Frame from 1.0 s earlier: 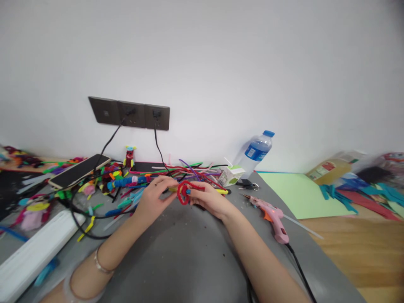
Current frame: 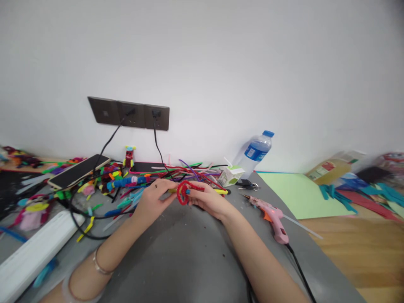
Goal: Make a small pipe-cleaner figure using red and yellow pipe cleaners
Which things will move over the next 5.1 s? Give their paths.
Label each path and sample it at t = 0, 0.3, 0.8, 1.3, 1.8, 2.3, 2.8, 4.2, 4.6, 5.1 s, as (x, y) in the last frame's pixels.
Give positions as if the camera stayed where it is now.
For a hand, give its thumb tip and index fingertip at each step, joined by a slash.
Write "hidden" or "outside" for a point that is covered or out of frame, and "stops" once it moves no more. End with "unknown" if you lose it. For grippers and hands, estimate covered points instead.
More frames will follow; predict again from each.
red coiled pipe cleaner: (184, 193) (185, 193) (184, 219) (184, 211) stops
small yellow pipe-cleaner figure: (173, 190) (173, 184) (171, 181) (175, 186) (178, 190) (180, 188) (177, 186) (166, 179) (172, 179) (168, 176)
pink hot glue gun: (271, 215) (271, 215) (271, 215) (271, 215) (271, 215) (271, 215) (271, 215) (256, 166) (212, 171) (208, 179)
left hand: (175, 192)/(178, 188) (173, 186)/(174, 183) (171, 178)/(167, 174) (175, 182)/(176, 181) (179, 185)/(177, 186) (182, 192)/(182, 184) (178, 193)/(180, 183) (169, 184)/(168, 177) (171, 184)/(172, 177) (168, 180)/(168, 174)
right hand: (185, 192)/(183, 191) (188, 192)/(184, 190) (182, 211)/(185, 212) (200, 172)/(201, 184) (181, 195)/(180, 185) (183, 190)/(185, 185) (221, 162)/(217, 161) (251, 175)/(247, 172) (215, 171)/(210, 190) (212, 184)/(205, 195)

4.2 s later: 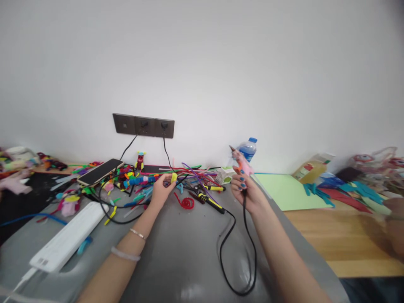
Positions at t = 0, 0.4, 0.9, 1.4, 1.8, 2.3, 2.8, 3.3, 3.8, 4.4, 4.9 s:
small yellow pipe-cleaner figure: (173, 178) (177, 178) (175, 175) (180, 179) stops
pink hot glue gun: (242, 164) (210, 169) (207, 176) (207, 179) (206, 181) (206, 182) (206, 182) (207, 179) stops
left hand: (175, 181)/(174, 176) (177, 181)/(177, 176) (175, 178)/(174, 173) (178, 181)/(180, 176) stops
right hand: (238, 170)/(236, 169) (212, 168)/(208, 183) (210, 178)/(205, 188) (211, 181)/(207, 190) (209, 184)/(210, 194) (208, 185)/(211, 195) (209, 185)/(213, 196) (211, 183)/(216, 194) (211, 184)/(217, 193) (211, 179)/(207, 190) (211, 181)/(212, 194)

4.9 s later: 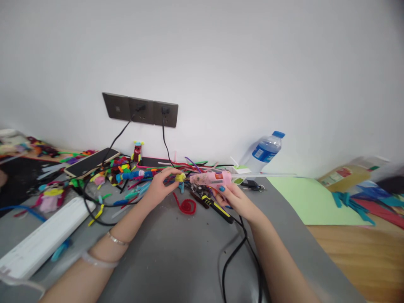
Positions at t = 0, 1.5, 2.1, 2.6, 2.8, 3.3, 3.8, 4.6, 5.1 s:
right hand: (218, 185)/(217, 199) (218, 186)/(224, 202) (217, 188)/(226, 203) (220, 187)/(226, 199) (218, 187)/(225, 201) (217, 187)/(226, 203) (216, 188)/(226, 205) (218, 188)/(225, 202) (222, 185)/(222, 196)

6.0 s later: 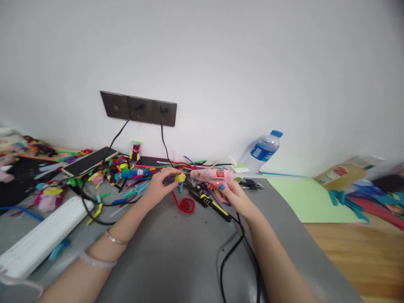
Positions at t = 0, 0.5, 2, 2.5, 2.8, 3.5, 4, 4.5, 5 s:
red coiled pipe cleaner: (186, 205) (186, 205) (186, 205) (186, 205) (185, 204) (193, 188) (195, 184) (195, 185) (193, 180)
small yellow pipe-cleaner figure: (181, 178) (179, 176) (180, 175) (177, 173) (178, 174) (181, 176) (184, 182) (185, 185) (182, 180)
pink hot glue gun: (215, 176) hidden (278, 219) stops
left hand: (177, 181)/(182, 173) (177, 179)/(180, 172) (179, 180)/(180, 172) (177, 178)/(178, 171) (179, 179)/(179, 172) (183, 181)/(185, 175) (186, 188)/(188, 179) (187, 190)/(190, 184) (184, 185)/(187, 178)

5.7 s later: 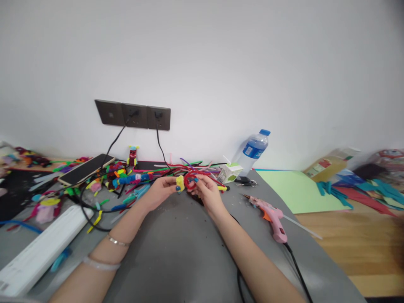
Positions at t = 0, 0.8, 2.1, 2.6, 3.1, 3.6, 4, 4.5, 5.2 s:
red coiled pipe cleaner: (190, 181) (202, 178) (190, 195) (189, 194) (188, 194) (189, 193) (190, 192) (189, 194) (195, 195)
small yellow pipe-cleaner figure: (180, 183) (182, 189) (178, 179) (183, 183) (183, 184) (184, 186) (183, 183) (184, 185) (183, 190)
right hand: (195, 179)/(194, 177) (206, 172)/(205, 174) (192, 182)/(194, 185) (192, 183)/(192, 181) (188, 185)/(189, 187) (187, 184)/(188, 187) (189, 183)/(192, 184) (188, 185)/(189, 188) (192, 190)/(197, 192)

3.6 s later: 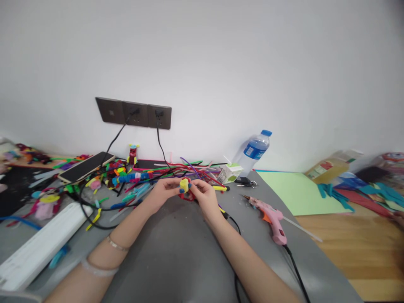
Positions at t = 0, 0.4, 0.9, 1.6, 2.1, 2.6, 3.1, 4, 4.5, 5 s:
red coiled pipe cleaner: (188, 193) (189, 192) (188, 193) (195, 194) (191, 192) (184, 191) (185, 192) (188, 189) (190, 191) (202, 195)
small yellow pipe-cleaner figure: (184, 185) (182, 182) (184, 184) (182, 190) (181, 184) (181, 180) (182, 179) (183, 180) (176, 174) (183, 181)
left hand: (185, 189)/(187, 184) (184, 186)/(185, 180) (186, 189)/(188, 182) (183, 195)/(186, 187) (183, 187)/(185, 182) (183, 183)/(185, 179) (185, 183)/(186, 178) (186, 183)/(187, 178) (178, 177)/(177, 171) (182, 185)/(184, 180)
right hand: (187, 183)/(188, 187) (188, 182)/(191, 184) (188, 184)/(189, 187) (192, 190)/(197, 192) (191, 184)/(192, 186) (186, 184)/(187, 186) (189, 182)/(189, 185) (190, 181)/(192, 184) (193, 184)/(193, 186) (201, 188)/(202, 189)

